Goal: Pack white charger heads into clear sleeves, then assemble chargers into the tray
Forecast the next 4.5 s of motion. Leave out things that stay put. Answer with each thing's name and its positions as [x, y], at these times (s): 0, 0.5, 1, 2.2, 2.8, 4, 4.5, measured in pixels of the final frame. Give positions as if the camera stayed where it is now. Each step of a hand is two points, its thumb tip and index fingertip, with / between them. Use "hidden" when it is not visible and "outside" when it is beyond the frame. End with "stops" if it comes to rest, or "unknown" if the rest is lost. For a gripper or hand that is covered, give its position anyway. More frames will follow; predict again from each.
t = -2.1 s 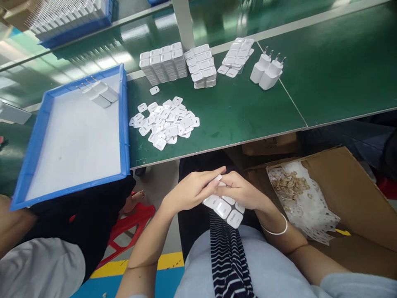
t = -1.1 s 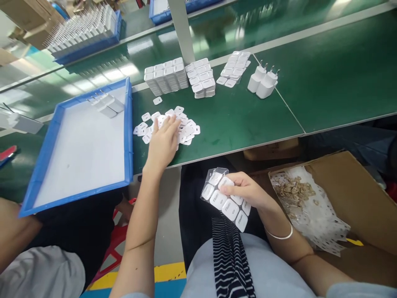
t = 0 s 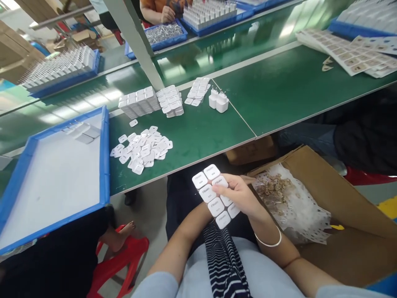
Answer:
clear film strip of white faceplates: [216, 195] [189, 208] [185, 219] [206, 192] [195, 193] [198, 188] [200, 189]
right hand: [211, 187]/[209, 189] [181, 202]/[183, 205] [175, 215]/[176, 216] [199, 184]/[198, 183] [190, 204]/[189, 191] [194, 192]/[195, 188] [193, 191]/[193, 184]

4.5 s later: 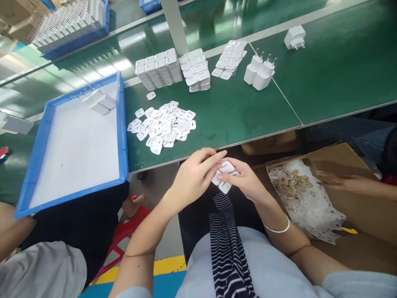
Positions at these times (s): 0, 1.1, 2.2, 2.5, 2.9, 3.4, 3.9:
clear film strip of white faceplates: [225, 175] [225, 179] [228, 178] [220, 169] [216, 169] [215, 179] [210, 177]
left hand: [216, 162]/[224, 149] [223, 170]/[229, 166] [211, 162]/[211, 144] [212, 170]/[210, 165] [205, 177]/[198, 167] [214, 181]/[219, 171] [205, 166]/[208, 170]
right hand: [216, 177]/[215, 169] [220, 178]/[219, 181] [223, 179]/[223, 175] [221, 181]/[214, 164] [213, 178]/[209, 169] [211, 186]/[210, 189] [213, 185]/[211, 185]

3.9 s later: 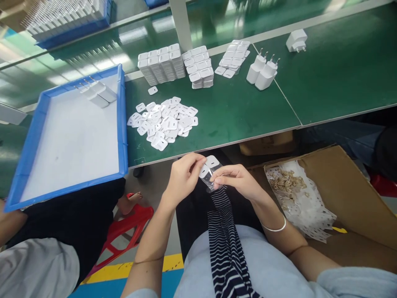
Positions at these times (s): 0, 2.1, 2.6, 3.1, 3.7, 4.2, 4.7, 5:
bunch of white faceplate strips: [233, 58] hidden hidden [224, 52] [222, 108] [218, 107] [221, 108] [232, 113]
pile of loose white faceplates: [163, 122] [163, 122] [163, 122] [170, 120] [162, 115] [159, 114] [154, 114] [154, 114]
left hand: [206, 162]/[209, 166] [164, 181]/[165, 174] [164, 139]/[127, 124] [149, 113]/[126, 101] [182, 113]/[175, 98] [181, 92]/[167, 70] [209, 91]/[205, 98] [213, 98]/[217, 79]

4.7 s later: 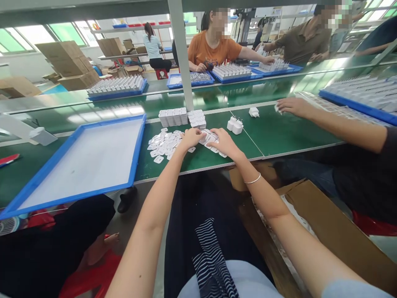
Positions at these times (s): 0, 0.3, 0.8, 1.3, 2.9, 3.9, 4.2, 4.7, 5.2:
clear film strip of white faceplates: hidden [212, 135] [205, 173] [205, 171] [201, 160] [189, 181] [186, 186] [204, 175] [198, 173]
pair of white faceplates: hidden hidden hidden [198, 145] [181, 125] hidden hidden hidden hidden
left hand: [205, 132]/[202, 136] [206, 135]/[209, 125] [204, 155]/[199, 170] [190, 140]/[189, 148] [189, 128]/[185, 130] [191, 170]/[187, 181] [186, 176]/[186, 182] [160, 146]/[160, 151] [182, 149]/[181, 146]
right hand: [207, 144]/[209, 132] [209, 141]/[210, 134] [197, 168]/[198, 167] [202, 168]/[201, 165] [195, 157]/[197, 156] [185, 180]/[187, 182] [181, 192]/[182, 189] [201, 171]/[201, 173] [195, 181]/[198, 169]

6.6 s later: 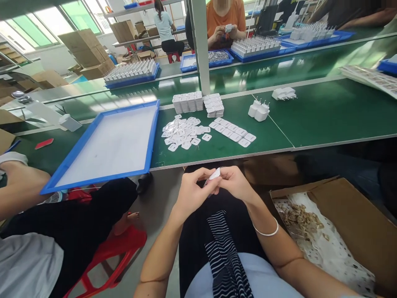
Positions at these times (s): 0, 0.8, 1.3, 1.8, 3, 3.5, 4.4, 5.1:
clear film strip of white faceplates: [214, 176] [217, 173] [312, 176] hidden hidden hidden hidden hidden
clear film strip of white faceplates: hidden hidden hidden hidden [231, 125] [235, 139] [230, 171] [243, 169]
left hand: [219, 178]/[219, 179] [211, 175]/[215, 183] [177, 123]/[176, 126] [185, 122]/[182, 114] [224, 131]/[222, 127] [232, 135]/[227, 120] [224, 148]/[218, 165] [208, 135]/[202, 148]
right hand: [209, 183]/[208, 185] [210, 178]/[207, 181] [299, 179]/[294, 179] [266, 184]/[272, 191] [237, 129]/[237, 118] [236, 137]/[233, 126] [229, 166]/[223, 160] [244, 169]/[239, 165]

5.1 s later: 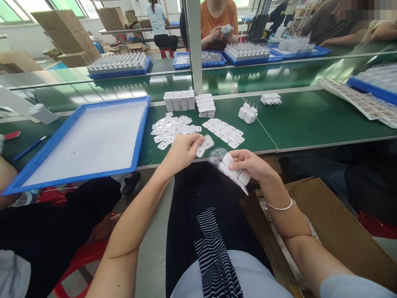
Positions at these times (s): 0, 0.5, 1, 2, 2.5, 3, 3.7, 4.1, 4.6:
clear film strip of white faceplates: [231, 170] [228, 170] [219, 165] [211, 181] [213, 177] [219, 179] [205, 172] [208, 173] [210, 175]
pair of white faceplates: [205, 146] [177, 123] hidden hidden hidden hidden hidden hidden hidden
pair of white faceplates: hidden hidden hidden hidden [202, 157] [178, 125] hidden hidden hidden
left hand: [198, 135]/[192, 148] [182, 119]/[173, 128] [211, 152]/[217, 137] [208, 173]/[212, 177] [192, 151]/[188, 161] [181, 121]/[177, 125] [201, 172]/[207, 160] [202, 172]/[210, 161] [206, 167]/[209, 162]
right hand: [232, 169]/[227, 165] [226, 164]/[223, 160] [217, 164]/[216, 156] [208, 181]/[212, 175] [217, 183]/[219, 174] [219, 181]/[220, 174] [209, 180]/[204, 167] [204, 179]/[203, 176] [207, 180]/[206, 179]

